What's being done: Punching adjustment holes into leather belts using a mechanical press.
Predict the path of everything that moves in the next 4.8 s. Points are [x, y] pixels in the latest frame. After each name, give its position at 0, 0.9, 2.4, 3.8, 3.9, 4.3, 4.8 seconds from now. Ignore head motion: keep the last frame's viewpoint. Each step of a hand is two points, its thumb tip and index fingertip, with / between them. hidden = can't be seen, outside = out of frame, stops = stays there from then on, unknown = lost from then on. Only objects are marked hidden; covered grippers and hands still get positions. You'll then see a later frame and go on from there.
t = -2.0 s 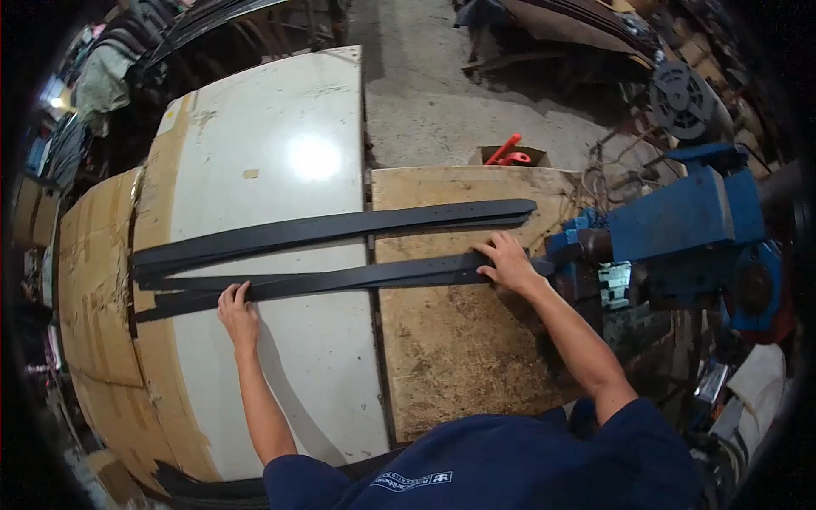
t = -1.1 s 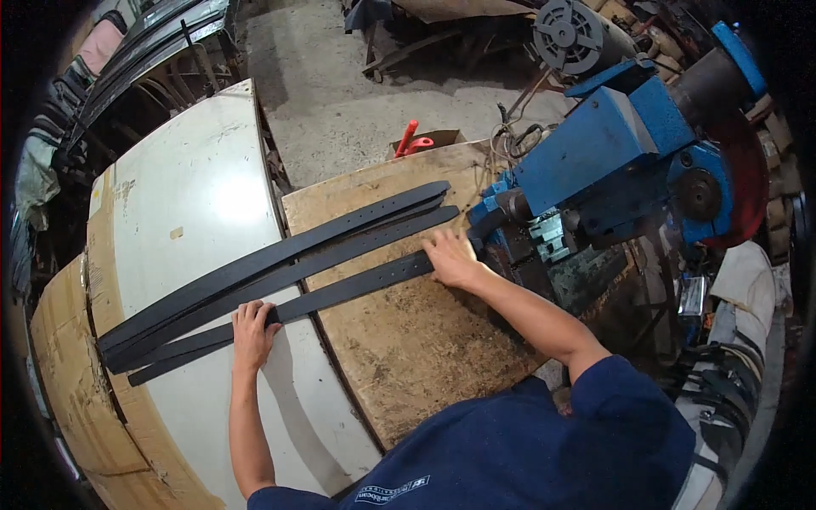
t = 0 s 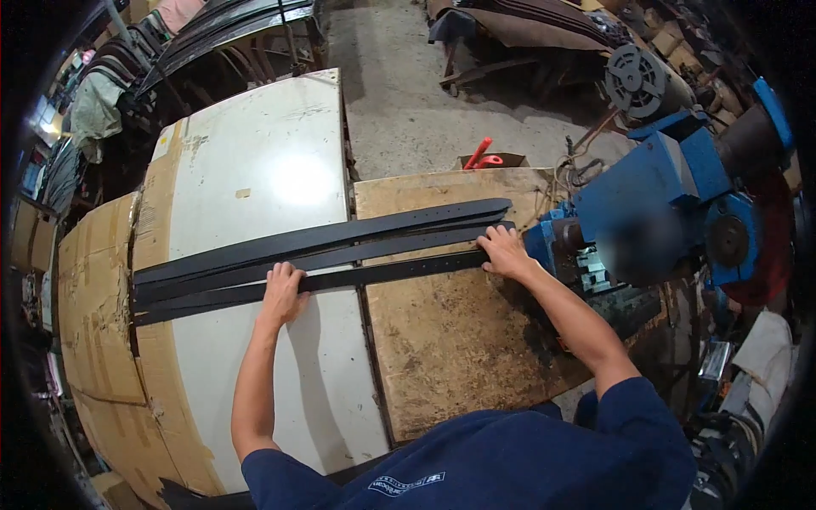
bundle of punched black leather belts: [321, 255] [285, 258] [266, 257] [285, 260] [284, 256] [262, 283] [121, 252]
left hand: [304, 297]/[303, 277] [116, 314]/[106, 307] [275, 247]/[239, 257] [338, 249]/[348, 245] [339, 251]/[351, 241] [255, 295]/[267, 253] [84, 255]/[100, 198]
right hand: [486, 265]/[483, 243] [469, 256]/[475, 229] [436, 243]/[431, 205] [429, 267]/[429, 259] [435, 269]/[434, 261] [480, 301]/[467, 281] [567, 283]/[605, 195]

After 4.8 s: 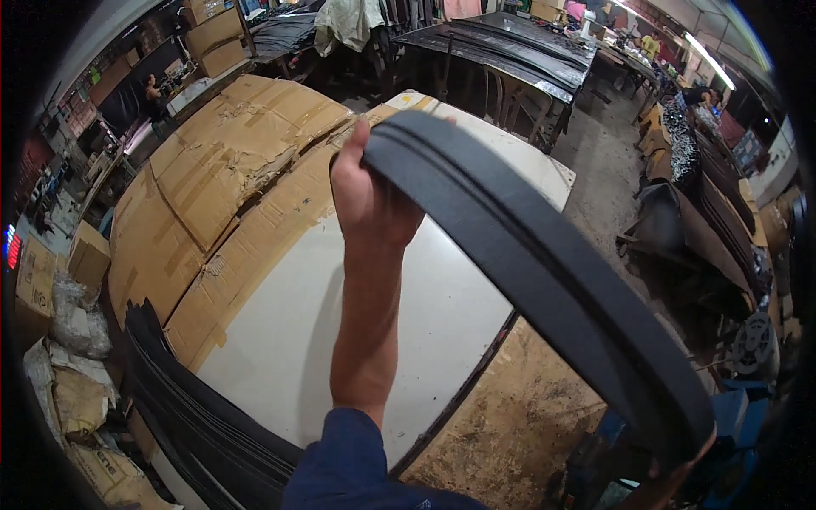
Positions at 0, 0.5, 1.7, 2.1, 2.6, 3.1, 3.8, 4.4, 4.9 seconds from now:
bundle of punched black leather belts: [478, 198] [416, 112] [422, 279] stops
stack of unpunched black leather belts: hidden hidden hidden hidden [281, 460] [273, 462] [260, 456] [267, 463] [273, 463]
left hand: [355, 124]/[420, 110] [291, 30]/[331, 28] [415, 201]/[392, 183] [421, 283]/[417, 277] [442, 493]/[438, 488] [384, 502]/[387, 492] [368, 483]/[358, 485] [361, 497]/[365, 490] [375, 501]/[368, 484]
right hand: [650, 449]/[700, 410] [601, 327]/[589, 288] [559, 214]/[567, 221] [514, 432]/[510, 437] [471, 465]/[469, 469] [367, 488]/[375, 460] [362, 479]/[374, 460] [355, 489]/[370, 474] [353, 500]/[367, 480]

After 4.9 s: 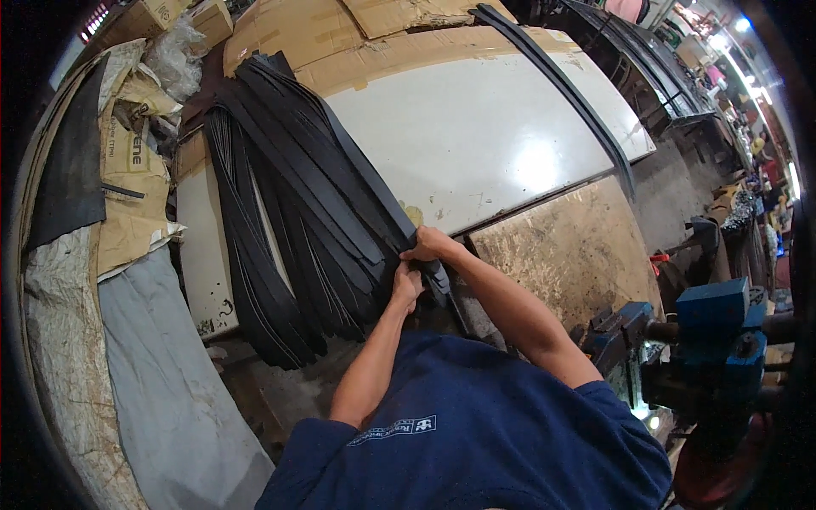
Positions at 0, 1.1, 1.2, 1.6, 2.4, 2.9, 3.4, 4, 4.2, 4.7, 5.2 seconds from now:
stack of unpunched black leather belts: [363, 172] [370, 190] [371, 187] [374, 183] [374, 176] [379, 176] [382, 194] [387, 224] [391, 231] [400, 235] [488, 249]
left hand: [418, 273]/[418, 255] [411, 259]/[414, 259] [413, 265]/[418, 263] [406, 231]/[429, 240] [446, 238]/[459, 252] [420, 279]/[408, 273] [422, 279]/[420, 278] [443, 332]/[442, 332] [444, 344]/[442, 343] [468, 335]/[473, 311] [571, 332]/[583, 311]
right hand: [402, 257]/[423, 247] [421, 269]/[419, 274] [417, 276]/[417, 275] [414, 277]/[414, 279] [446, 286]/[448, 283] [421, 277]/[431, 260] [427, 280]/[428, 273] [433, 313]/[433, 316] [434, 333]/[438, 329] [473, 340]/[491, 325] [581, 337]/[593, 322]

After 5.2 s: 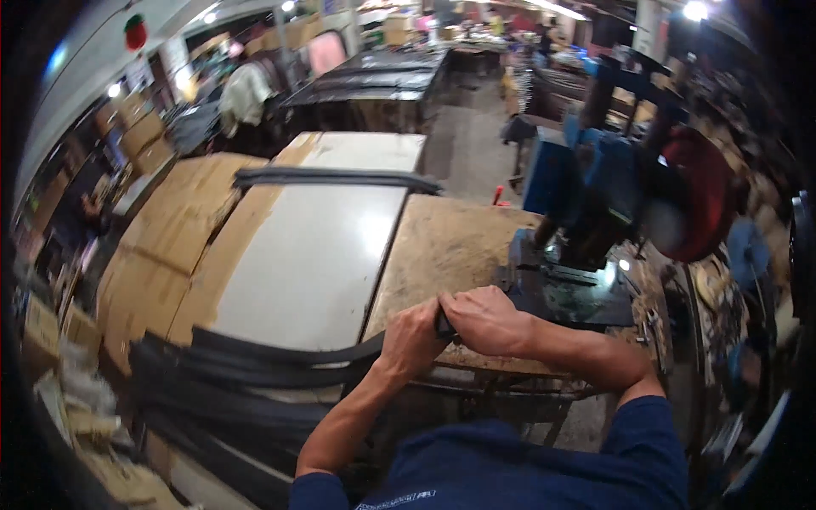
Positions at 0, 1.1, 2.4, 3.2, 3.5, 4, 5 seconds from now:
stack of unpunched black leather belts: [325, 357] [614, 265] [384, 96] [463, 314] [503, 304] [502, 300] [528, 298]
left hand: [452, 329]/[441, 312] [682, 422]/[686, 270] [239, 190]/[246, 147] [339, 305]/[348, 289] [558, 250]/[556, 268] [682, 244]/[677, 263] [525, 277]/[525, 264]
right hand: [458, 325]/[455, 309] [750, 265]/[749, 223] [708, 166]/[705, 136] [590, 327]/[591, 305] [598, 330]/[599, 304] [597, 318]/[600, 304] [596, 294]/[598, 286]

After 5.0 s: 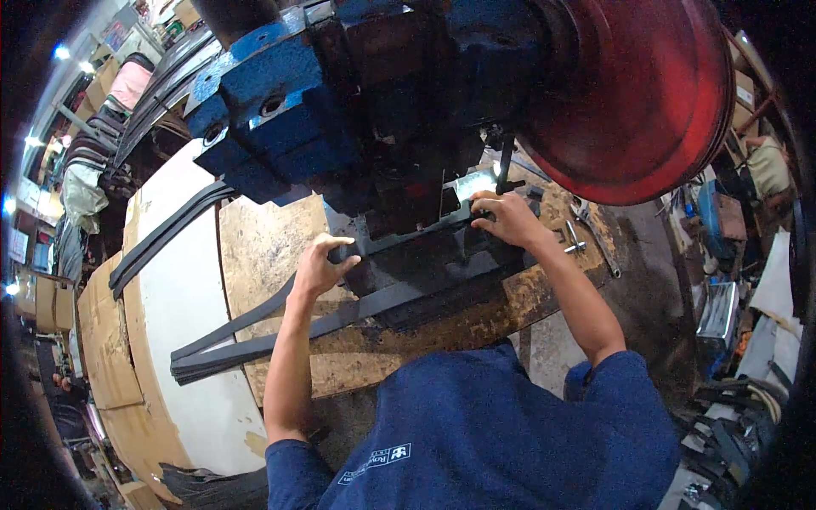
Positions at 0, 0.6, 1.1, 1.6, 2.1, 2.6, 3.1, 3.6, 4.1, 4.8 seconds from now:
black leather belt: [334, 256] [344, 246] [352, 243] [353, 242] [351, 244] [355, 244] [349, 246] [355, 244] [356, 243] [346, 248]
left hand: [357, 261]/[351, 241] [361, 248]/[353, 233] [364, 251]/[358, 235] [362, 248]/[358, 233] [361, 249]/[357, 233] [363, 248]/[358, 229] [362, 248]/[359, 232] [364, 249]/[361, 231] stops
right hand: [476, 225]/[476, 212] [486, 213]/[483, 208] [472, 232]/[473, 208] [512, 182]/[499, 166] [490, 184]/[484, 164] [486, 218]/[487, 203] [482, 211]/[472, 200] [466, 230]/[468, 201] [528, 178]/[492, 201] [489, 210]/[490, 209]

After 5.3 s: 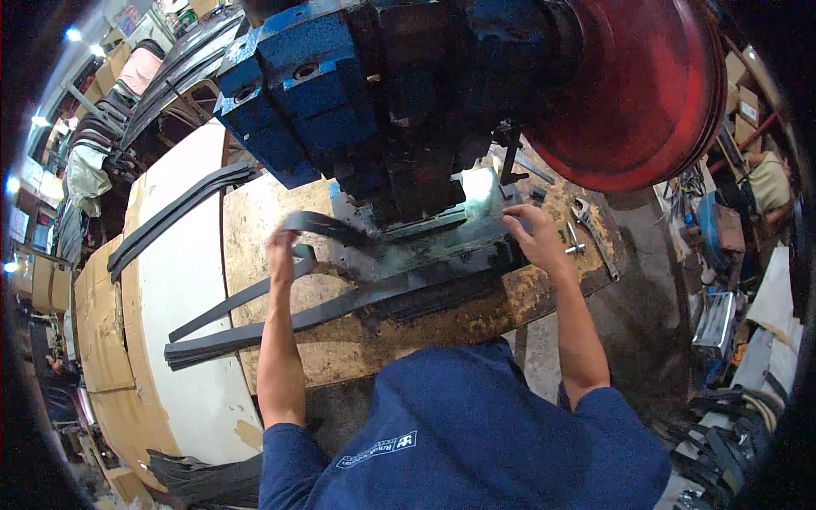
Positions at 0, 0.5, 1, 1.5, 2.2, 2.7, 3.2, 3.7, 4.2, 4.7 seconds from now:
black leather belt: [298, 242] [326, 252] [267, 294] stops
black leather belt: hidden hidden hidden [347, 234] [358, 232] [361, 229] [328, 231] [327, 247] stops
black leather belt: hidden hidden hidden hidden hidden hidden hidden hidden [370, 264] [348, 233]
left hand: [284, 225]/[292, 226] [328, 221]/[317, 216] [369, 247]/[359, 233] [362, 243]/[356, 225] [368, 241]/[360, 224] [367, 237]/[362, 222] [337, 230]/[329, 230] [331, 230]/[321, 224] [388, 269]/[378, 252] [359, 240]/[355, 222]
right hand: [509, 219]/[512, 211] [499, 269]/[497, 243] [500, 264]/[497, 239] [488, 213]/[487, 205] [536, 189]/[511, 199] [513, 199]/[510, 214] [501, 213]/[506, 201] [494, 268]/[492, 243] [483, 232]/[481, 211] [485, 208]/[478, 203]

